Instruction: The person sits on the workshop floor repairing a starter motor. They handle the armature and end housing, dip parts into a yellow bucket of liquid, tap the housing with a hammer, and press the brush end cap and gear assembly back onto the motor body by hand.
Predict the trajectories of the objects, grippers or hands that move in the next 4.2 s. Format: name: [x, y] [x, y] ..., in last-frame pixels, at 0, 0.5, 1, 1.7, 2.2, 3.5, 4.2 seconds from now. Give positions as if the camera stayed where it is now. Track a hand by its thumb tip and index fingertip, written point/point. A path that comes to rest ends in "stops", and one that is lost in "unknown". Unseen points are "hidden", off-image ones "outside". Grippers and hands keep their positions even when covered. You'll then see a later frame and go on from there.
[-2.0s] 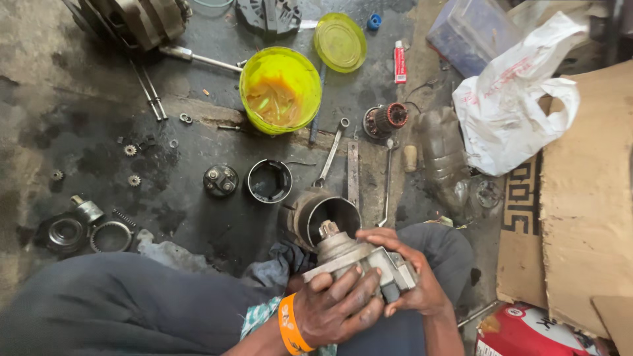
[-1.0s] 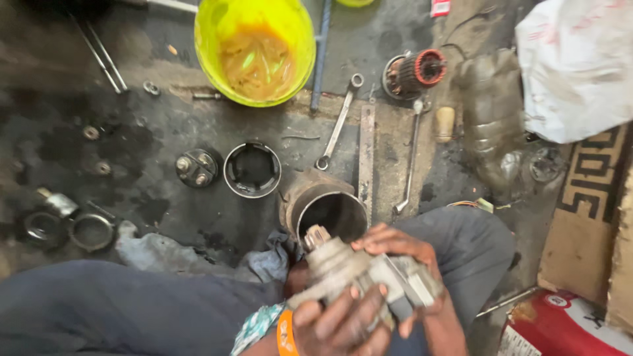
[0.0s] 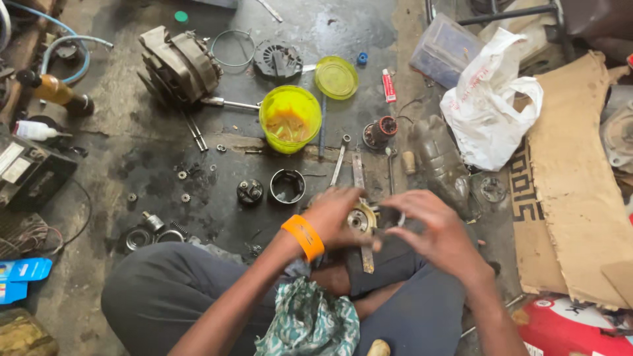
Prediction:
grey starter motor gear housing: [364, 222] [371, 219] [373, 224] [378, 226] [379, 227] [380, 222] [378, 214]
left hand: [374, 248]/[365, 193] [365, 251]/[365, 205] [367, 252]/[367, 201] [368, 255]/[371, 202] [369, 257]/[368, 194] [374, 248]/[369, 205] [376, 238]/[368, 199]
right hand: [392, 234]/[386, 203] [394, 233]/[386, 201] [397, 234]/[389, 203] [408, 239]/[397, 209] [401, 240]/[394, 206] [402, 234]/[394, 204] [394, 229]/[383, 197]

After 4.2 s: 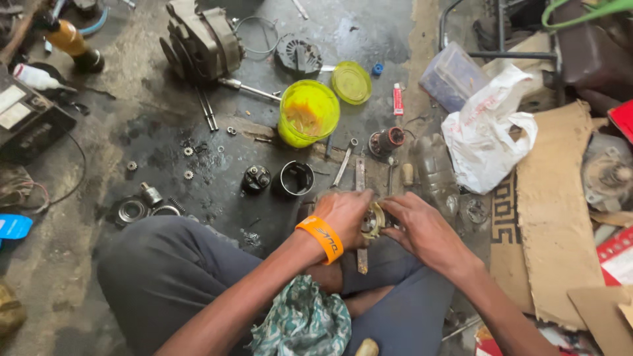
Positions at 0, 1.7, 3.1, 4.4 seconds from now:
hammer with wooden handle: hidden [499, 293] [419, 224] [404, 228]
left hand: [366, 243]/[364, 204] [371, 227]/[371, 189] [380, 228]/[380, 184] [374, 225]/[376, 193]
right hand: [386, 235]/[380, 203] [482, 289]/[497, 277] [416, 242]/[428, 217] [405, 249]/[418, 222]

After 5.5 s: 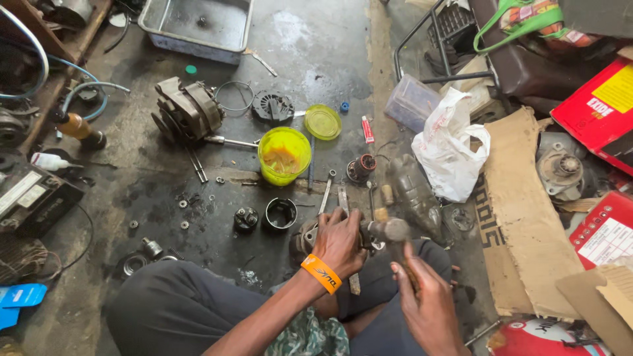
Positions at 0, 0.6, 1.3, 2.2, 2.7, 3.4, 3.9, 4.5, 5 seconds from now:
grey starter motor gear housing: [364, 238] [356, 239] [361, 244] [371, 290] [345, 245] [343, 240] stops
hammer with wooden handle: [398, 249] [429, 259] hidden hidden hidden hidden hidden hidden hidden
yellow grease bucket: [284, 155] [284, 155] [284, 155] [284, 155] [284, 155] [284, 155] [284, 155] [284, 155] [299, 160]
left hand: [364, 251]/[360, 218] [359, 262]/[358, 207] [361, 277]/[354, 227] [352, 280]/[347, 245] [330, 273]/[338, 216] [209, 160]/[186, 143] [176, 141]/[156, 133] [144, 132]/[133, 127] [289, 165]/[279, 163]
right hand: [397, 269]/[405, 243] [429, 288]/[441, 259] [435, 308]/[444, 300] [394, 325]/[381, 311] [369, 260]/[360, 230] [372, 257]/[374, 216] [370, 297]/[365, 276] [353, 224]/[347, 208] [313, 161]/[304, 156]

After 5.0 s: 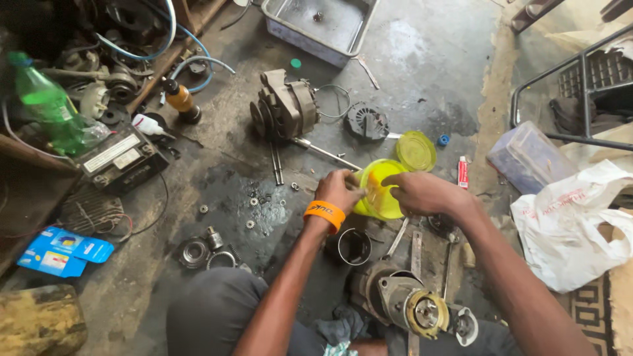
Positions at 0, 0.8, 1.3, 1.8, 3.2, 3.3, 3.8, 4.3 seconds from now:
yellow grease bucket: [383, 190] [394, 215] [388, 199] stops
left hand: [368, 191]/[356, 184] [379, 212]/[366, 201] [374, 195]/[369, 176] [400, 326]/[424, 279] [406, 319]/[424, 281] stops
right hand: [396, 194]/[385, 184] [374, 221]/[371, 226] [490, 302]/[466, 273] outside/[438, 314] [478, 350]/[461, 316] [491, 352]/[472, 318] [469, 338]/[444, 309] [458, 336]/[441, 305]

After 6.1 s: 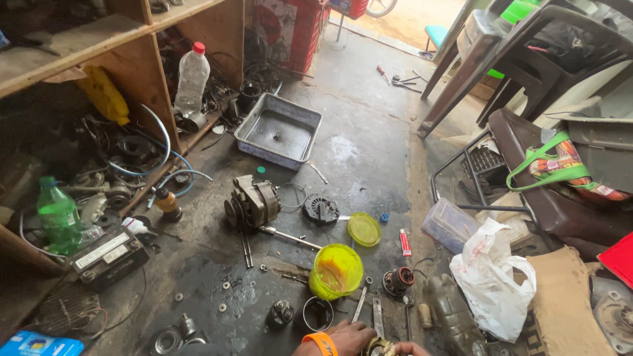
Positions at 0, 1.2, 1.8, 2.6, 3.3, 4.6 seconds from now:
grey starter motor gear housing: [380, 349] outside outside outside outside outside
left hand: [363, 354]/[376, 337] outside/[379, 346] outside/[377, 347] outside/[376, 336] outside/[376, 347] outside/[383, 345]
right hand: outside/[380, 346] outside outside [395, 351]/[399, 334] outside outside

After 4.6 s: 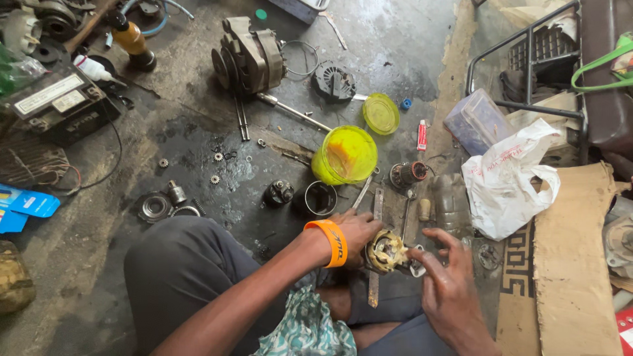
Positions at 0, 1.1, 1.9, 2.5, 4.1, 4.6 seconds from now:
grey starter motor gear housing: [387, 251] [386, 252] [384, 251] [373, 229] [386, 247] hidden
left hand: [358, 264]/[379, 229] [359, 262]/[374, 230] [358, 262]/[375, 230] [357, 229]/[374, 216] [358, 253]/[371, 225] unknown
right hand: [429, 275]/[409, 252] [427, 279]/[405, 254] [410, 272]/[386, 248] [404, 227]/[397, 209] [420, 251]/[405, 234] unknown

